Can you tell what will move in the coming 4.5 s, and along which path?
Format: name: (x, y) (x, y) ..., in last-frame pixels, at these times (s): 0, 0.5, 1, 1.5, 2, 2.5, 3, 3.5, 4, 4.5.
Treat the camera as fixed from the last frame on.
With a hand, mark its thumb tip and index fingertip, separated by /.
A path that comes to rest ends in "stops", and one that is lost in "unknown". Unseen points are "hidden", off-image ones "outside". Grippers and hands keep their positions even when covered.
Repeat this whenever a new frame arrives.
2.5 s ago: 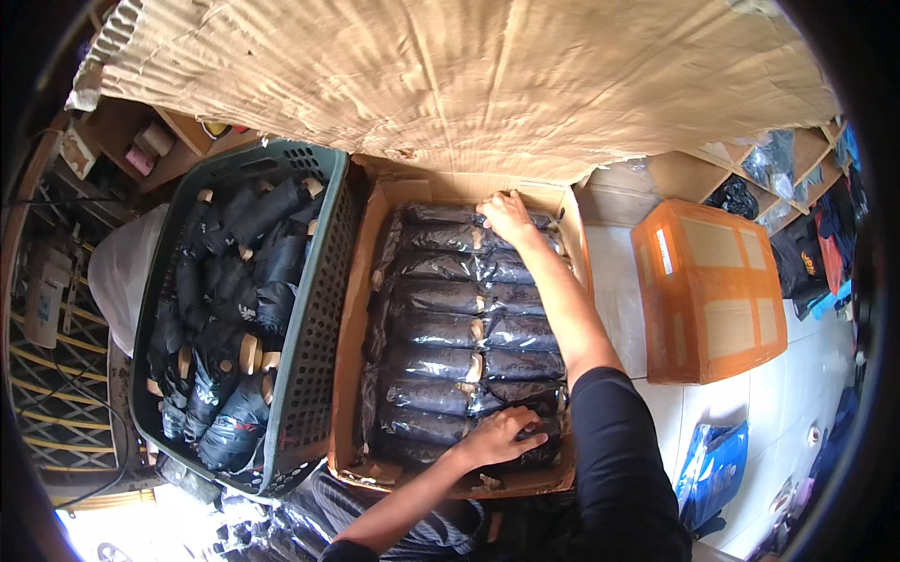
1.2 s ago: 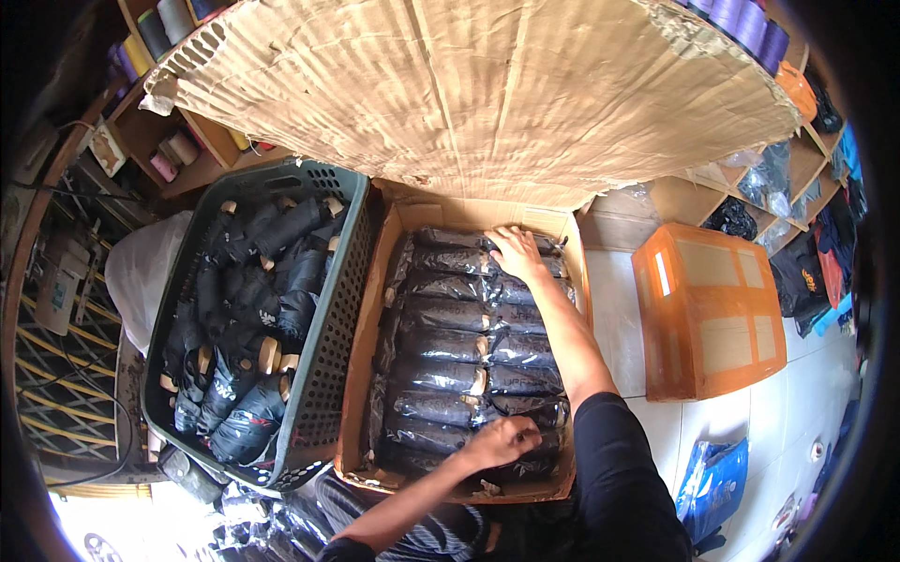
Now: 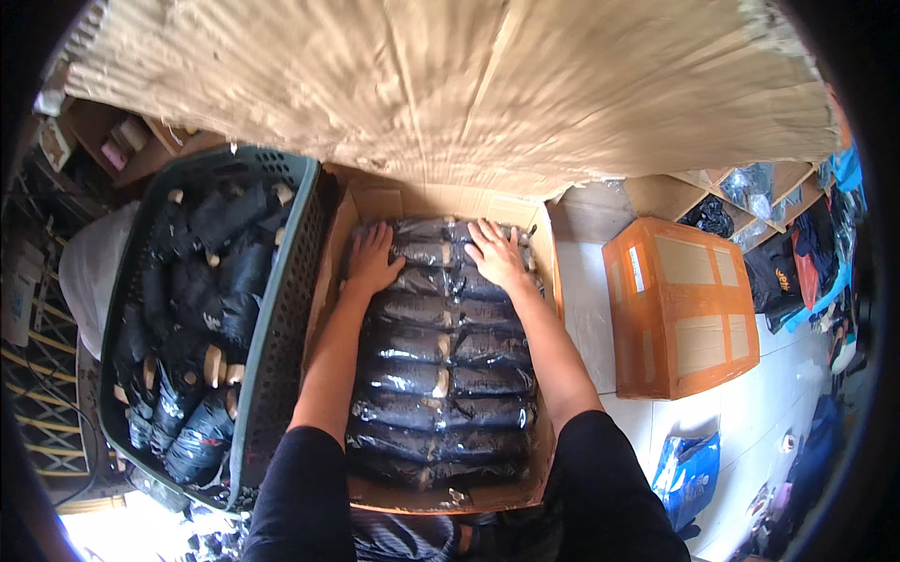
plastic-wrapped black folded umbrella: hidden hidden (292, 532) (292, 532) (298, 521) (270, 535) (336, 560) (453, 481) (468, 440) (465, 445)
left hand: (404, 261)/(388, 229) (438, 362)/(409, 328) (442, 422)/(419, 382) (334, 527)/(324, 519) (301, 500)/(273, 497) (264, 533)/(258, 527) (298, 556)/(323, 525) (406, 469)/(392, 442) (445, 448)/(420, 448) (454, 442)/(419, 429)
right hand: (466, 248)/(472, 225) (441, 343)/(463, 306) (442, 426)/(452, 384) (459, 446)/(459, 416) (467, 444)/(466, 422) (397, 543)/(389, 525) outside/(384, 548) (496, 460)/(491, 448) (480, 449)/(497, 436) (483, 447)/(501, 432)

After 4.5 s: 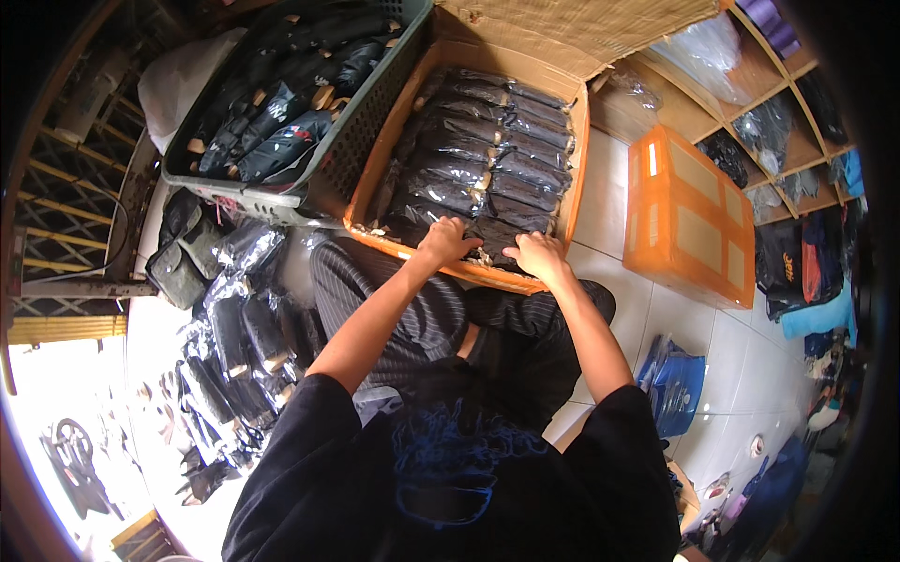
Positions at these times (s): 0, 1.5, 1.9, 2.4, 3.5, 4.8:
plastic-wrapped black folded umbrella: (492, 242) (506, 255) stops
plastic-wrapped black folded umbrella: hidden (266, 264) (350, 272) (502, 210) (505, 222) (504, 229)
left hand: (482, 242)/(452, 230) (274, 265)/(257, 267) (323, 283)/(322, 278) (465, 192)/(461, 189) (471, 225)/(461, 212) (471, 259)/(455, 250)
right hand: (505, 253)/(522, 249) (461, 258)/(465, 244) (407, 294)/(402, 258) (543, 217)/(552, 204) (507, 237)/(512, 212) (493, 246)/(504, 217)

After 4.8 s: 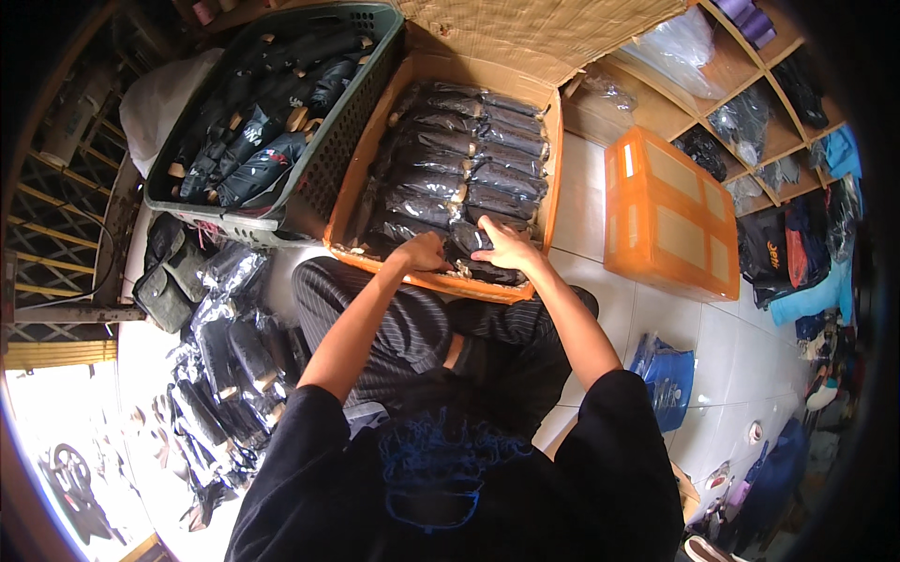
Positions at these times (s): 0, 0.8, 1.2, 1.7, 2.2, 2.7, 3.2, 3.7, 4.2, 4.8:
plastic-wrapped black folded umbrella: hidden hidden (300, 367) (300, 367) (305, 372) (297, 371) (263, 382) (324, 343) (351, 309) (446, 217)
left hand: (451, 273)/(435, 264) (367, 244)/(367, 237) (287, 312)/(283, 302) (301, 334)/(300, 316) (318, 364)/(309, 337) (323, 390)/(313, 357) (257, 371)/(247, 345) (282, 320)/(319, 292) (388, 318)/(390, 289) (458, 229)/(427, 202)
right hand: (471, 258)/(481, 228) (489, 236)/(494, 219) (488, 245)/(495, 228) (487, 242)/(493, 220) (492, 233)/(495, 217) (495, 230)/(497, 217) (408, 315)/(401, 285) (387, 359)/(381, 339) (416, 333)/(428, 334) (482, 248)/(488, 225)

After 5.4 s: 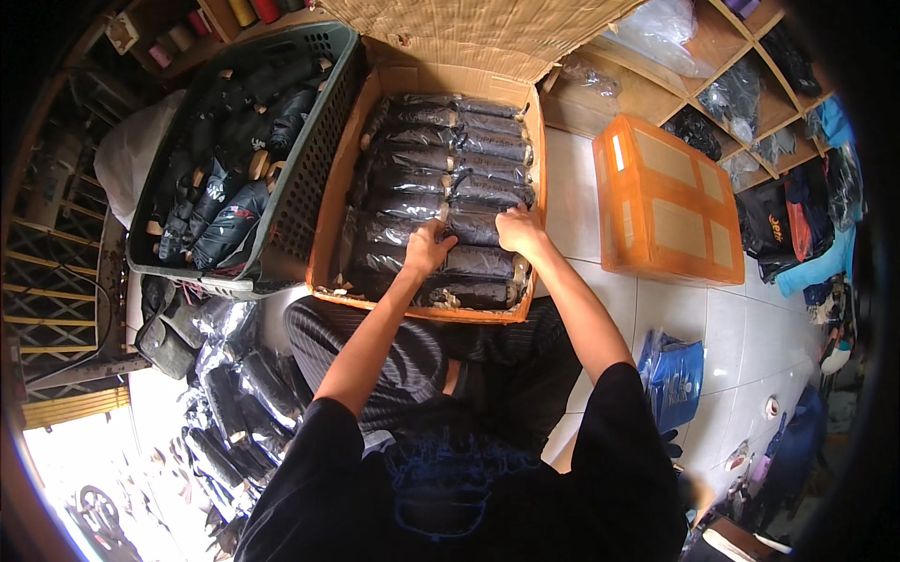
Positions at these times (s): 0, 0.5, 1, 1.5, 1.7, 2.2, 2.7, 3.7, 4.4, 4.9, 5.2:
plastic-wrapped black folded umbrella: (478, 228) (476, 248) (481, 253) (487, 248) (485, 248) (484, 232) stops
plastic-wrapped black folded umbrella: hidden hidden hidden hidden hidden hidden hidden (261, 395) (287, 384) (374, 326) (422, 249)
left hand: (456, 241)/(442, 227) (464, 268)/(442, 234) (461, 277)/(443, 237) (463, 293)/(471, 242) (466, 295)/(472, 245) (459, 299)/(469, 248) (476, 261)/(470, 221) (306, 319)/(286, 308) (288, 366)/(280, 363) (360, 306)/(356, 296) (423, 237)/(398, 237)
right hand: (503, 231)/(507, 226) (473, 261)/(472, 228) (473, 271)/(470, 237) (501, 256)/(485, 238) (494, 259)/(489, 241) (488, 241)/(484, 212) (483, 249)/(487, 217) (472, 259)/(480, 228) (376, 409)/(362, 347) (432, 377)/(423, 312) (441, 284)/(448, 239)

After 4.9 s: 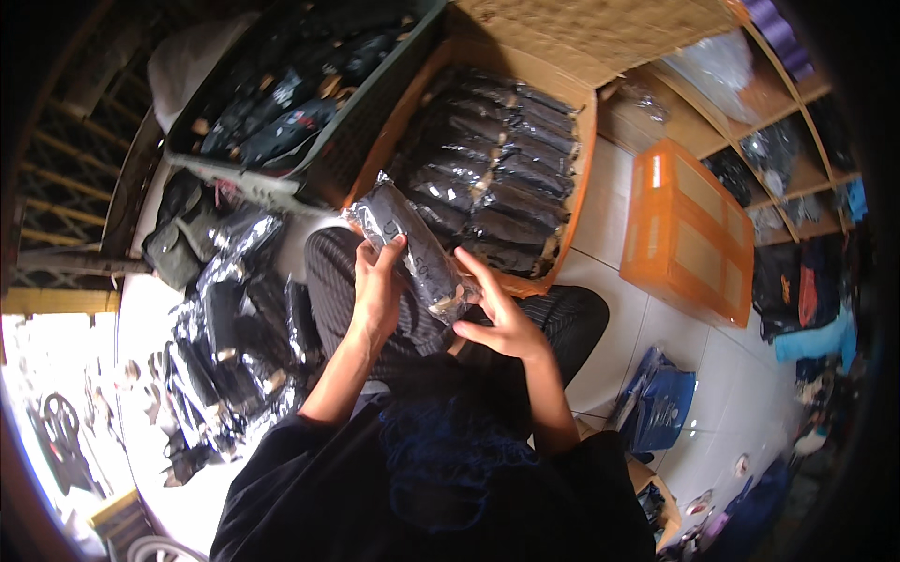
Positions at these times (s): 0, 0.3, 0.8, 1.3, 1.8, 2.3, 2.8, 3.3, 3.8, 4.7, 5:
plastic-wrapped black folded umbrella: (413, 250) (473, 195) (513, 173) (523, 182) stops
plastic-wrapped black folded umbrella: hidden hidden hidden hidden hidden (277, 316) (274, 311) (382, 254) (504, 163) (537, 155) (537, 157)
left hand: (398, 236)/(393, 230) (472, 189)/(445, 186) (485, 168)/(483, 165) (497, 186)/(495, 167) (490, 217)/(490, 190) (307, 294)/(287, 281) (263, 291)/(258, 289) (340, 246)/(347, 230) (455, 159)/(460, 164) (511, 167)/(496, 149) (515, 168)/(512, 143)
right hand: (453, 322)/(459, 255) (478, 237)/(496, 195) (529, 193)/(538, 173) (521, 198)/(534, 174) (508, 209)/(531, 183) (479, 248)/(489, 222) (471, 264)/(475, 243) (435, 282)/(436, 254) (508, 198)/(523, 168) (531, 180)/(543, 160) (527, 177)/(546, 157)

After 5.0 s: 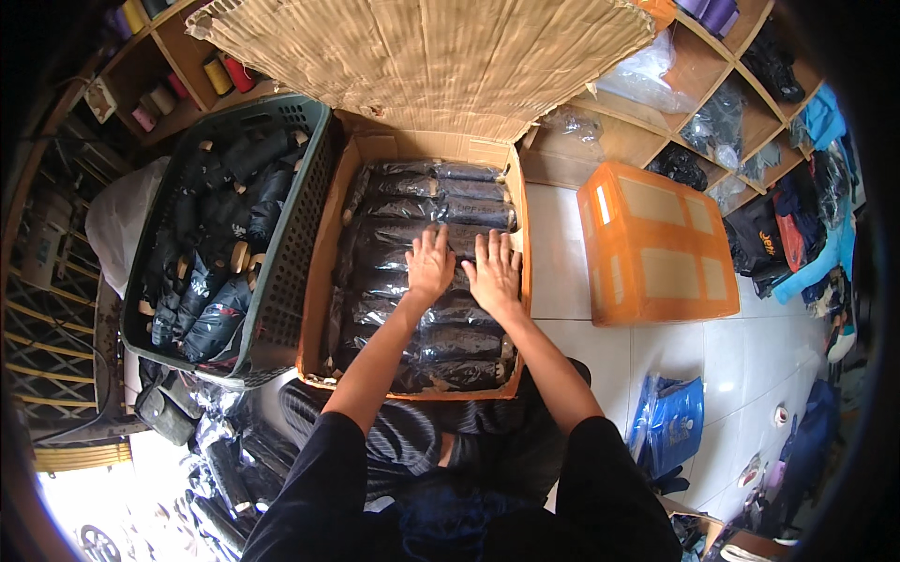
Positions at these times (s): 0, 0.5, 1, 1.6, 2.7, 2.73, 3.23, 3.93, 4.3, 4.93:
plastic-wrapped black folded umbrella: hidden hidden hidden hidden (309, 436) (304, 437) (288, 456) (405, 276) (448, 210) (469, 224)
left hand: (454, 258)/(443, 231) (469, 272)/(460, 245) (463, 281)/(454, 252) (462, 275)/(457, 242) (303, 418)/(292, 417) (296, 420)/(286, 417) (256, 447)/(270, 429) (409, 271)/(390, 255) (424, 220)/(415, 212) (457, 246)/(450, 221)

